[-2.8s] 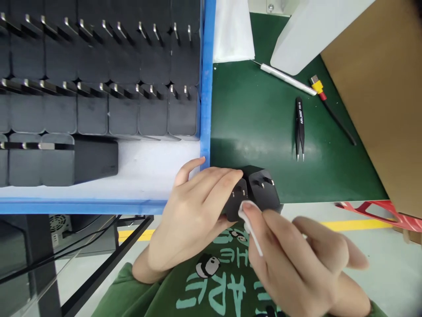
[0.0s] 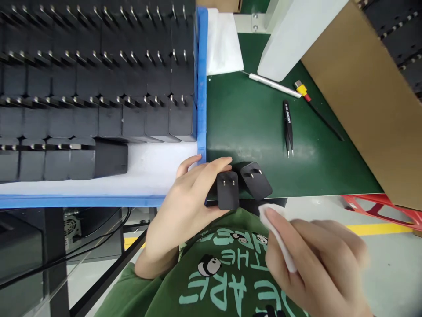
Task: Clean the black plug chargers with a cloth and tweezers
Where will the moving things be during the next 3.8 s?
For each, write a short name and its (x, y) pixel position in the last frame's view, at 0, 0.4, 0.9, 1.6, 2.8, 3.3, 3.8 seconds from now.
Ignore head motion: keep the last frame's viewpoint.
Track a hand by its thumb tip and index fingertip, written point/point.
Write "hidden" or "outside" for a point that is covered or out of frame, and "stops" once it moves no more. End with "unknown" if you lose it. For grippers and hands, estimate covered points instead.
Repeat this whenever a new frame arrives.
white cloth: (277, 233) (253, 207) (245, 141) stops
black tweezers: (288, 128) (288, 128) (288, 128) (336, 230) (279, 255) (280, 256) hidden
left hand: (226, 195)/(234, 161) (229, 195)/(232, 167) (241, 200)/(234, 174) (229, 191)/(234, 170) stops
right hand: (255, 219)/(248, 210) (248, 221)/(235, 211) (287, 156)/(297, 123) (293, 238)/(292, 222) (249, 228)/(247, 231) (247, 227)/(247, 234) unknown

